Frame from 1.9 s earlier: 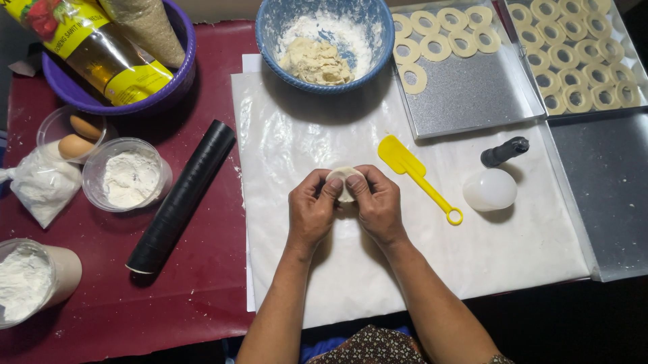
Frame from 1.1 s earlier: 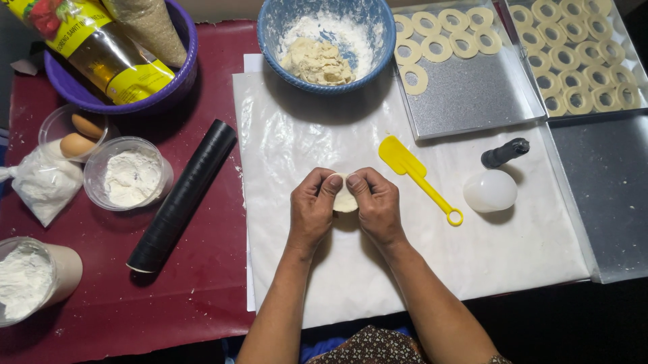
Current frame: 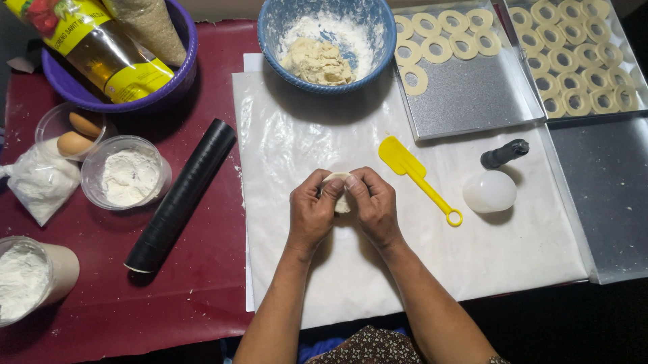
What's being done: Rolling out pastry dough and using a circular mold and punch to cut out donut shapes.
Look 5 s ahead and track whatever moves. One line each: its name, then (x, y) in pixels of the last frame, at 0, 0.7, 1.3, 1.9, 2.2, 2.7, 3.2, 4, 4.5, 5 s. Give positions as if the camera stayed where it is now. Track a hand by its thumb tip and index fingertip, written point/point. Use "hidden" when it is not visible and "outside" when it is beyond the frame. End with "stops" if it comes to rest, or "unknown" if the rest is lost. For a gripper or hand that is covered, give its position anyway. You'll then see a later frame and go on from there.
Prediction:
small piece of dough: (340, 191) (343, 178) (346, 182) (343, 188) (340, 192) (346, 201) (343, 187) (348, 200) (342, 179) (341, 185)
left hand: (342, 179)/(343, 186) (339, 177)/(341, 178) (343, 180)/(343, 183) (331, 173)/(338, 180) (338, 175)/(339, 181) (342, 176)/(347, 188) (331, 171)/(341, 176) (342, 176)/(344, 190) (333, 175)/(327, 157) (326, 166)/(333, 176)
right hand: (351, 178)/(346, 189) (352, 179)/(348, 173) (352, 177)/(345, 177) (352, 178)/(346, 181) (347, 182)/(340, 185) (351, 178)/(348, 182) (355, 176)/(345, 176) (349, 173)/(343, 183) (349, 181)/(344, 180) (338, 198)/(340, 191)

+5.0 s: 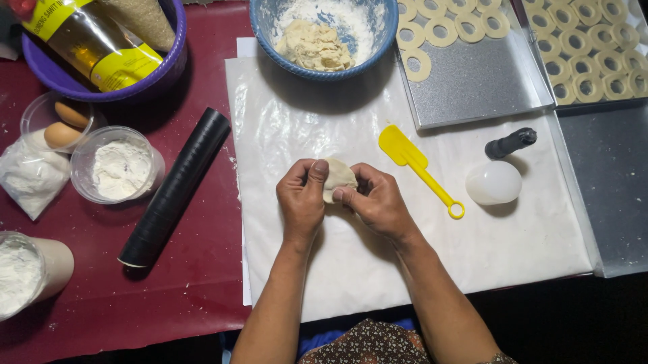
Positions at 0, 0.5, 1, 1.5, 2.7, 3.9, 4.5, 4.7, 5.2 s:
small piece of dough: (339, 179) (331, 164) (336, 169) (337, 177) (332, 169) stops
black rolling pin: (174, 188) (174, 188) (174, 188) (174, 188) (219, 186) (307, 177) (313, 150) (314, 141) (311, 137)
left hand: (322, 161)/(331, 171) (339, 172)/(326, 155) (323, 167)/(324, 158) (323, 174)/(315, 150) (218, 217)/(193, 194) (308, 202)/(288, 176) (295, 145)/(281, 146) (291, 126)/(278, 127) (293, 119)/(272, 103)
right hand: (336, 193)/(338, 186) (356, 173)/(349, 163) (346, 183)/(347, 171) (353, 181)/(355, 168) (403, 171)/(401, 167) (344, 170)/(355, 167) (343, 124)/(353, 132) (344, 110)/(353, 122) (337, 99)/(350, 109)

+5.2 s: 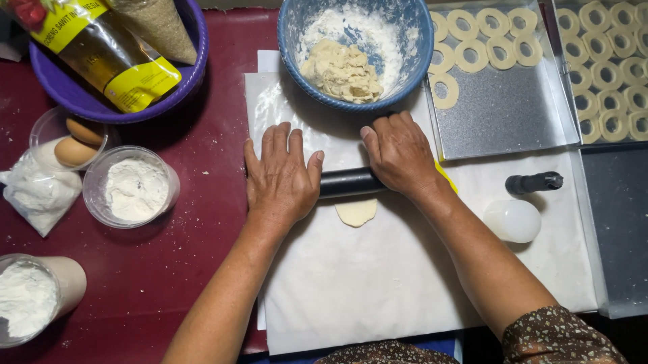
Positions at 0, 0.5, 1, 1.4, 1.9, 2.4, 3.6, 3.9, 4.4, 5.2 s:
black rolling pin: (339, 183) (343, 209) (343, 235) (356, 221) (358, 199) (333, 216) (323, 224) (329, 230) (336, 240) (325, 223)
left hand: (318, 155)/(295, 132) (331, 197)/(308, 159) (335, 248)/(318, 204) (334, 221)/(341, 187) (358, 156)/(344, 151) (320, 197)/(316, 162) (323, 247)/(295, 244) (329, 255)/(301, 242) (335, 261)/(307, 239) (316, 239)/(296, 212)
right hand: (367, 134)/(379, 144) (368, 183)/(386, 154) (369, 257)/(391, 219) (374, 252)/(389, 228) (380, 191)/(392, 190) (340, 239)/(371, 202) (316, 156)/(337, 165) (334, 171)/(346, 158) (362, 219)/(384, 184) (361, 214)/(368, 207)

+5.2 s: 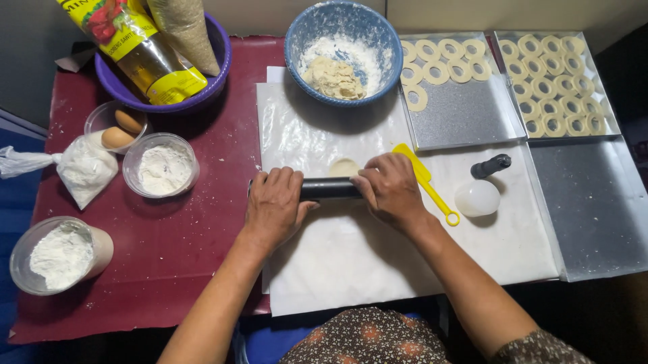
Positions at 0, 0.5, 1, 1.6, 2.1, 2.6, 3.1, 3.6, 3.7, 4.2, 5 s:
black rolling pin: (325, 188) (323, 178) (325, 214) (320, 180) (326, 188) (319, 212) (214, 211) (205, 203) stops
white plastic cup mold: (477, 198) (477, 198) (477, 198) (477, 198) (477, 198) (477, 198) (480, 199) (462, 194) (437, 187) (346, 176) (345, 176)
left hand: (317, 207)/(299, 182) (323, 195)/(300, 176) (323, 230)/(307, 199) (330, 195)/(303, 185) (338, 207)/(318, 182) (327, 230)/(315, 197) (231, 221)/(204, 198) (243, 197)/(222, 171) (272, 195)/(258, 168) (301, 185)/(287, 160) (303, 185)/(290, 160)
right hand: (355, 180)/(362, 177) (338, 149)/(351, 136) (342, 233)/(370, 192) (325, 131)/(348, 147) (352, 182)/(375, 155) (334, 258)/(364, 217) (456, 212)/(490, 187) (445, 203)/(476, 176) (426, 201)/(446, 168) (348, 197)/(346, 156) (345, 200)/(345, 156)

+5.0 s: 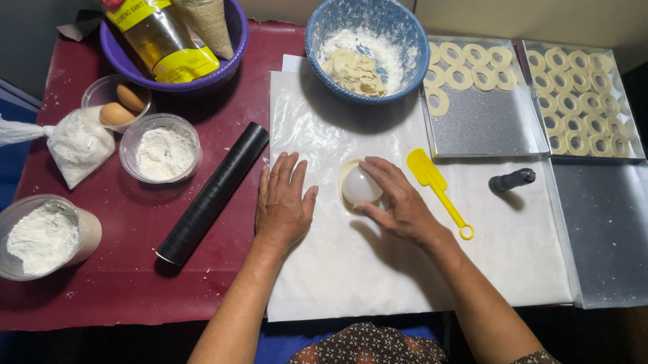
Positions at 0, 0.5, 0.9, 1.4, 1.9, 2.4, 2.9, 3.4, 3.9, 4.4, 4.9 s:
white plastic cup mold: (361, 185) (362, 189) (358, 188) (355, 186) (356, 188) (357, 187) (370, 187) (457, 238) stops
small black hole punch: (511, 180) (511, 180) (511, 180) (511, 180) (511, 180) (511, 180) (511, 180) (511, 180) (511, 180) (428, 173) (368, 183)
right hand: (358, 210)/(363, 165) (375, 206)/(347, 164) (372, 212)/(347, 174) (349, 200)/(371, 171) (380, 197)/(341, 181) (368, 207)/(344, 174) (393, 193)/(358, 182) (458, 262)/(450, 216) (523, 186)/(545, 161) (436, 176)/(439, 155) (371, 190)/(366, 167)

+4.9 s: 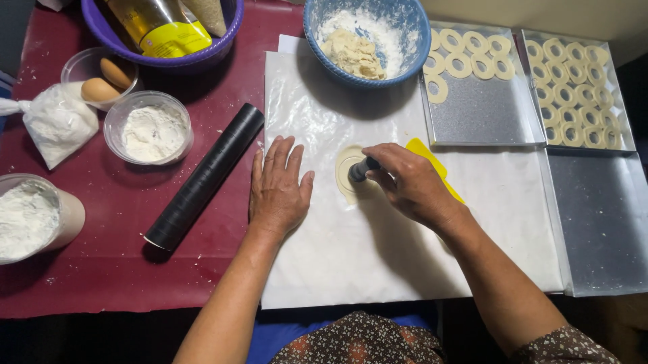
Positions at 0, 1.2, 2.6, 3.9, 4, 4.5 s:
small black hole punch: (366, 168) (364, 168) (362, 169) (506, 169) stops
right hand: (368, 175)/(365, 151) (367, 172)/(362, 154) (365, 173)/(369, 162) (519, 177)/(511, 155) (511, 181)/(508, 156) (378, 161)/(373, 149)

